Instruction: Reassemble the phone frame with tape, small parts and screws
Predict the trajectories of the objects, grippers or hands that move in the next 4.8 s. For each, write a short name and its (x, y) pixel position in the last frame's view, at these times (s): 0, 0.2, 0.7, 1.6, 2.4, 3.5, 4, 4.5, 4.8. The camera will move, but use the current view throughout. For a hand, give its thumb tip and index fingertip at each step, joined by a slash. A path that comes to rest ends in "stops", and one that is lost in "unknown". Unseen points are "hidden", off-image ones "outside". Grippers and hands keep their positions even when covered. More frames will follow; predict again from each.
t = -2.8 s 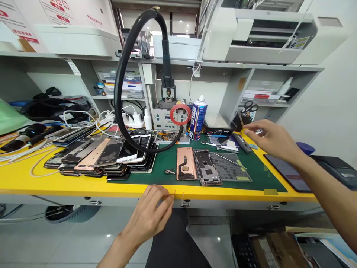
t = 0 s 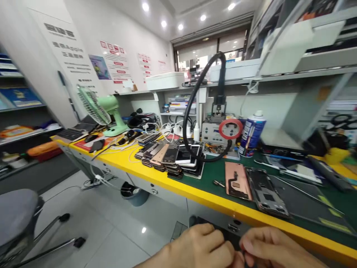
thin red tape strip: hidden (238, 250) (260, 234) (248, 184) (248, 188) stops
left hand: (231, 250)/(221, 262) (233, 251)/(232, 259) (252, 256)/(260, 256) (239, 180)/(246, 185) (240, 194)/(249, 196) (239, 196)/(253, 196) (239, 198)/(248, 198) (239, 198)/(252, 198) (239, 198)/(254, 199)
right hand: (231, 232)/(242, 253) (239, 239)/(246, 253) (265, 225)/(271, 237) (254, 185)/(257, 188) (256, 187)/(256, 191) stops

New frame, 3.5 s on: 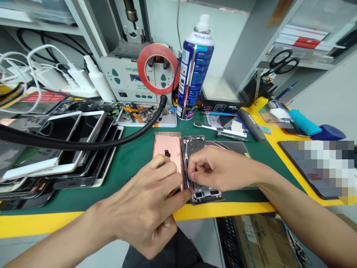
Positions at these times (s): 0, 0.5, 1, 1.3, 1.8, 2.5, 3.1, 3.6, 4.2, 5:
left hand: (171, 210)/(191, 200) (171, 210)/(185, 202) (171, 211)/(191, 200) (170, 212)/(193, 201) (171, 213)/(193, 201) (172, 214)/(190, 201) (172, 214)/(188, 202) (170, 212)/(190, 199) (167, 198)/(189, 185) (174, 197)/(189, 185)
right hand: (197, 178)/(197, 185) (198, 177)/(198, 183) (198, 180)/(197, 185) (199, 178)/(198, 184) (199, 177)/(198, 185) (197, 177)/(204, 185) (196, 176)/(202, 182) (208, 163)/(209, 167) (211, 165)/(211, 170) (212, 165)/(211, 170)

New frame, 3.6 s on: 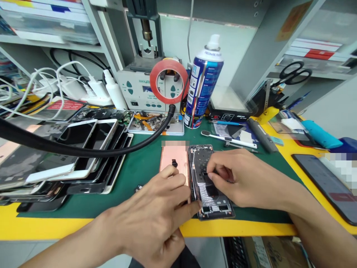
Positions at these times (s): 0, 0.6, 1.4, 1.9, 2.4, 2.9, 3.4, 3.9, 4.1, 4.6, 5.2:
thin red tape strip: hidden hidden hidden hidden (165, 250) (165, 250) (165, 250) (165, 250) (166, 257) (230, 166) (232, 174)
left hand: (177, 227)/(198, 214) (175, 211)/(197, 198) (181, 210)/(197, 198) (181, 211)/(200, 201) (187, 198)/(200, 192) (182, 215)/(205, 207) (147, 254)/(170, 241) (154, 256)/(162, 260) (155, 263)/outside (218, 199)/(227, 201) (233, 188)/(234, 184)
right hand: (217, 175)/(218, 180) (220, 177)/(220, 184) (221, 178)/(221, 184) (221, 179)/(222, 183) (222, 177)/(223, 182) (223, 179)/(226, 182) (227, 179)/(224, 182) (227, 170)/(225, 173) (228, 165)/(227, 166) (239, 163)/(239, 171) (237, 168)/(234, 171)

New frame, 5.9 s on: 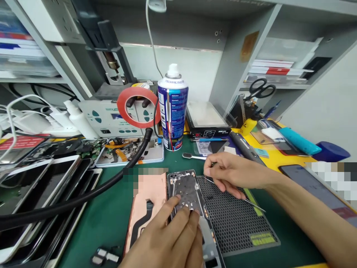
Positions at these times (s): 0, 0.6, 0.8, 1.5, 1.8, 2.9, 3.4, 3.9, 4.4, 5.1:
thin red tape strip: (203, 192) (203, 185) (203, 185) (202, 197) (201, 199) (200, 197) (201, 197) (202, 198) (202, 196) (203, 193)
left hand: (196, 239)/(203, 228) (190, 220)/(199, 192) (192, 222)/(203, 193) (190, 213)/(198, 220) (184, 219)/(196, 219) (199, 230)/(199, 233) (199, 232)/(198, 239) (197, 231)/(199, 236) (198, 229)/(196, 236) (200, 230)/(194, 231)
right hand: (203, 171)/(210, 177) (205, 173)/(215, 183) (205, 177)/(214, 185) (200, 186)/(208, 195) (200, 189)/(206, 197) (197, 189)/(203, 197) (201, 183)/(208, 193) (199, 184)/(207, 193) (200, 186)/(204, 192) (206, 174)/(213, 187)

